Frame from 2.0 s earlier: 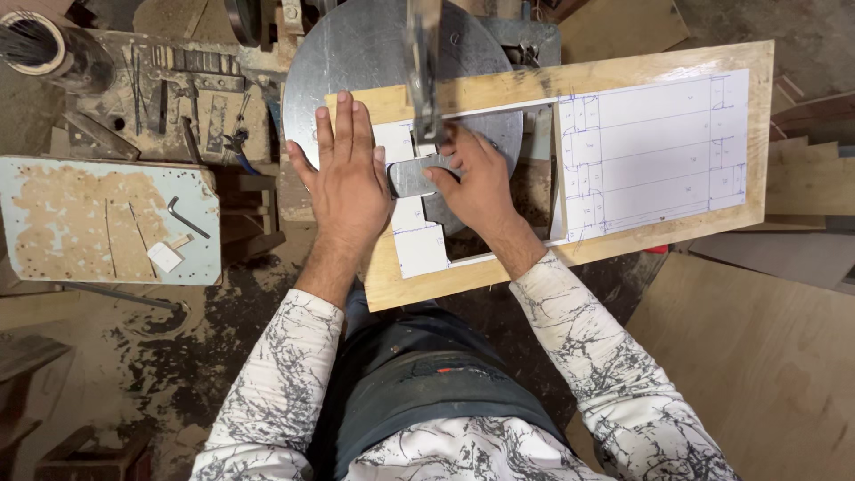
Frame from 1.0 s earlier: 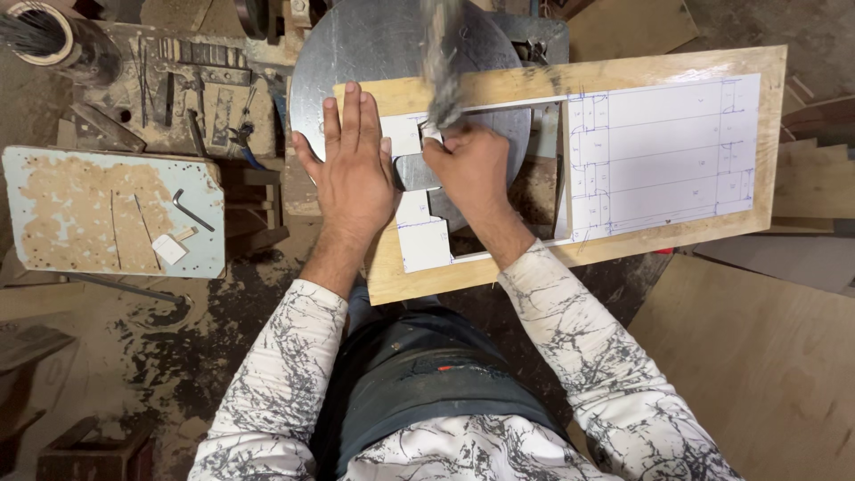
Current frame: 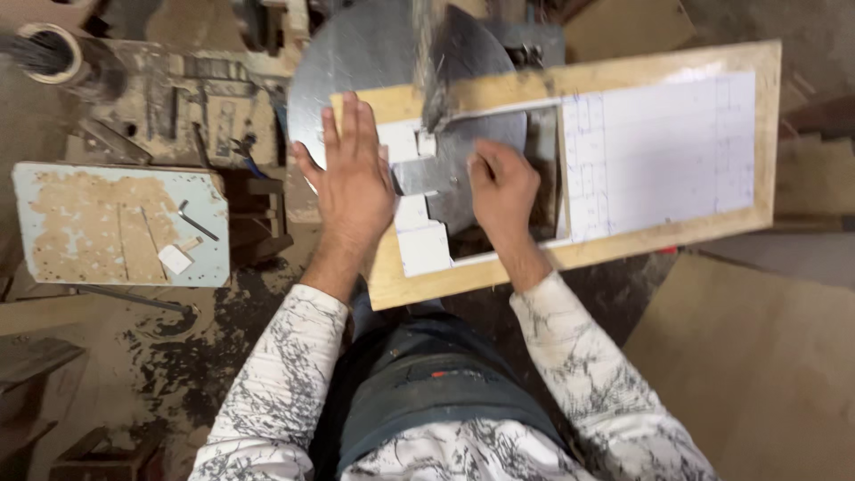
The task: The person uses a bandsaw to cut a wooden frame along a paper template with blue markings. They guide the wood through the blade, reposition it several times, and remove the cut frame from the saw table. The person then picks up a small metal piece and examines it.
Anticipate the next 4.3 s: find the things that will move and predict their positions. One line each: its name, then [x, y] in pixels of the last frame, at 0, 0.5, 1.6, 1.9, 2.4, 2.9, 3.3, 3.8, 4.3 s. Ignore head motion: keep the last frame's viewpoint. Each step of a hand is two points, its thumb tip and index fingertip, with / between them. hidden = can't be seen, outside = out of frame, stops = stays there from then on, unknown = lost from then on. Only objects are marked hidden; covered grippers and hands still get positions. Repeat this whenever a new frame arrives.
wooden board with paper template: [565, 170] [565, 165] [499, 163] [492, 162] [466, 156] [413, 161] [400, 149] [455, 136] [461, 149]
small white-faced wood offcut: [426, 143] [426, 143] [352, 243] [320, 230] [302, 212] [188, 273] [196, 239] stops
left hand: [383, 147]/[359, 100] [377, 143]/[358, 97] [303, 194]/[274, 161] [285, 223]/[269, 174] [293, 230]/[285, 210] [187, 273]/[178, 276] [203, 262]/[187, 270] [328, 291]/[324, 260] [265, 185]/[266, 187]
right hand: [473, 153]/[480, 140] [446, 154]/[449, 125] [358, 274]/[362, 249] [313, 246]/[323, 223] [301, 255]/[311, 207] [303, 248]/[305, 202] [299, 248]/[313, 195] [267, 245]/[279, 187] [405, 260]/[409, 236]

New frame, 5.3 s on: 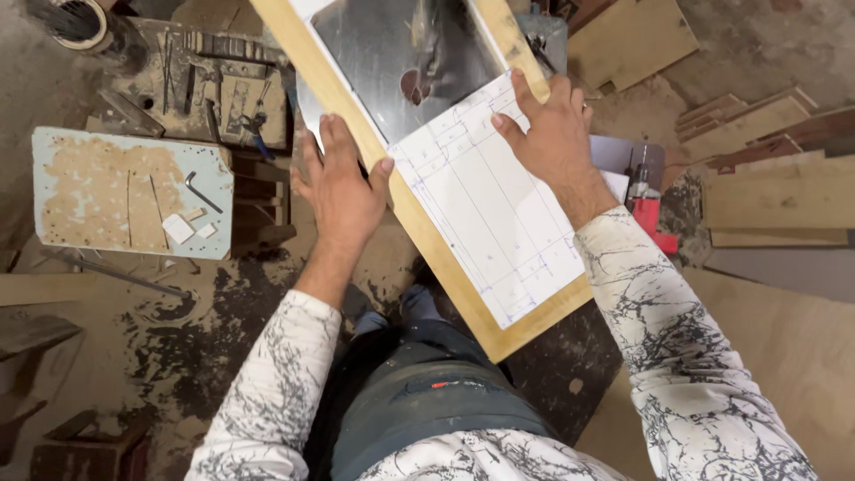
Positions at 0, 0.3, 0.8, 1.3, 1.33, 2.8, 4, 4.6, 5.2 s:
wooden board with paper template: [452, 112] [455, 97] [459, 119] [466, 111] [465, 110] [478, 105] [481, 105] [482, 100] [481, 98]
left hand: [389, 163]/[334, 116] [375, 112]/[355, 59] [386, 106]/[369, 53] [385, 103]/[375, 54] [385, 102]/[375, 54] [398, 95]/[389, 45] stops
right hand: [496, 121]/[513, 75] [509, 132]/[534, 86] [506, 177]/[536, 136] [520, 166]/[553, 127] [520, 164]/[555, 126] [534, 152]/[570, 121] [537, 152]/[576, 118] [540, 148]/[575, 112] [540, 145]/[573, 108]

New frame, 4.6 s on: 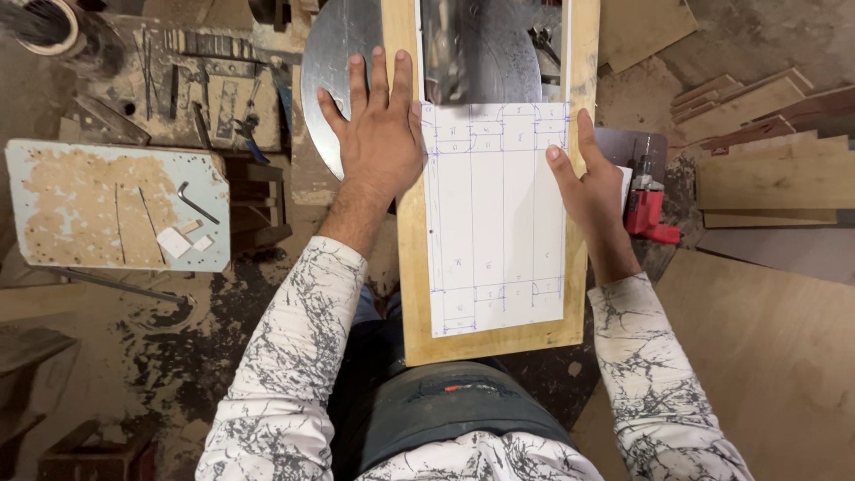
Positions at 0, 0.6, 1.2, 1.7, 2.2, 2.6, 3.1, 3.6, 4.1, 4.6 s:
wooden board with paper template: [493, 106] [492, 104] [492, 108] [488, 104] [489, 104] [490, 104] [491, 102] [491, 100] [491, 99] [458, 125]
left hand: [413, 106]/[400, 54] [413, 106]/[398, 56] [411, 107]/[398, 55] [410, 105]/[398, 54] [409, 103]/[397, 54] [409, 103]/[397, 51] [411, 104]/[398, 52] [411, 100]/[397, 50] [411, 101]/[395, 51] [376, 129]/[356, 83]
right hand: [552, 151]/[584, 114] [552, 149]/[582, 110] [548, 150]/[580, 115] [549, 150]/[581, 113] [549, 148]/[580, 113] [550, 148]/[581, 112] [553, 144]/[583, 107] [552, 142]/[583, 105] [550, 143]/[581, 104] [522, 168]/[554, 125]

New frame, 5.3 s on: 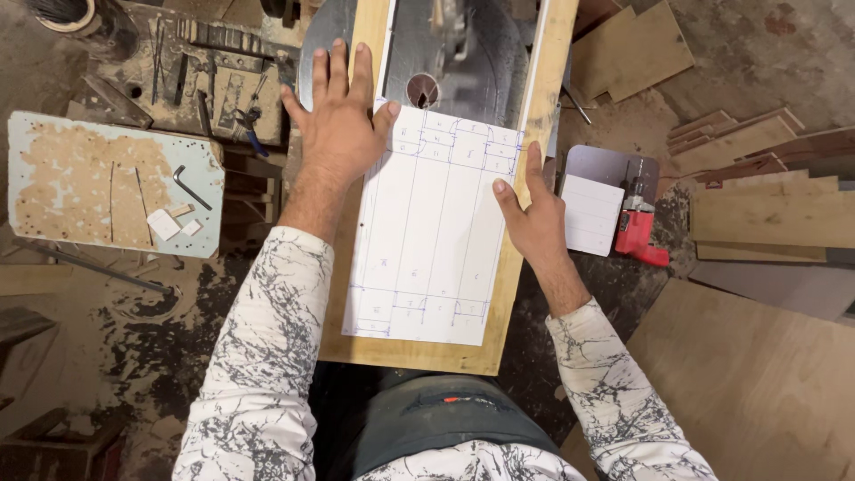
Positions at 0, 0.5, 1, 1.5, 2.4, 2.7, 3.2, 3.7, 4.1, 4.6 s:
wooden board with paper template: [450, 116] [449, 133] [449, 146] [447, 143] [451, 143] [452, 140] [452, 134] [455, 115] stops
left hand: [393, 105]/[362, 47] [391, 104]/[375, 40] [392, 110]/[380, 44] [391, 111]/[379, 45] [393, 108]/[383, 44] [394, 107]/[383, 42] [392, 105]/[376, 42] [393, 106]/[360, 51] stops
right hand: [499, 184]/[536, 147] [480, 217]/[525, 181] [472, 231]/[519, 198] [472, 229]/[519, 196] [475, 227]/[522, 195] [475, 223]/[523, 191] [481, 211]/[527, 180] [509, 180]/[542, 137] [512, 171]/[540, 127] [512, 171]/[542, 125]

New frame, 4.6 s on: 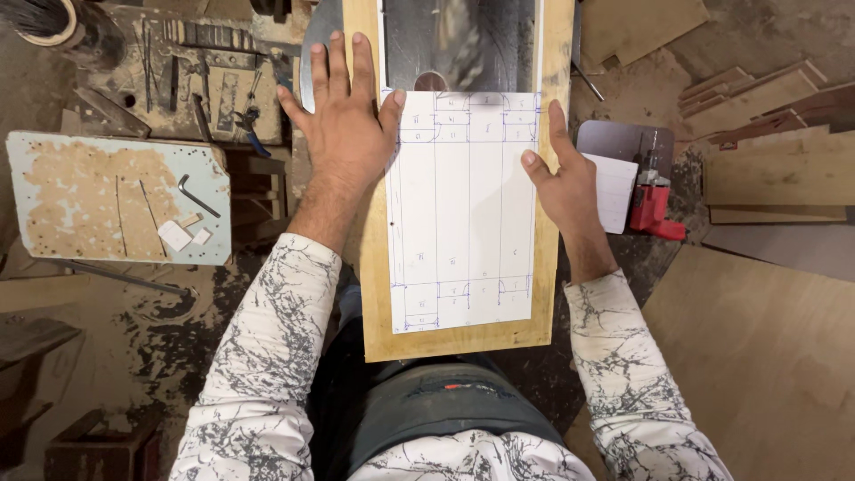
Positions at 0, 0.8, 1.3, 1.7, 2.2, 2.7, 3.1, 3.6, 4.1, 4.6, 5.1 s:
wooden board with paper template: [460, 95] [459, 95] [459, 95] [459, 93] [460, 96] [458, 90] [462, 116] [469, 119] [465, 113] stops
left hand: [395, 96]/[358, 41] [396, 94]/[357, 39] [396, 95]/[357, 41] [396, 94]/[355, 40] [396, 92]/[357, 38] [396, 89]/[356, 35] [399, 106]/[365, 49] [405, 109]/[375, 44] [404, 115]/[367, 58] stops
right hand: [525, 156]/[555, 104] [525, 154]/[551, 104] [527, 152]/[554, 102] [525, 150]/[553, 98] [525, 156]/[555, 105] [525, 151]/[555, 99] [516, 177]/[553, 130] [521, 187]/[559, 146] [525, 167]/[557, 127] stops

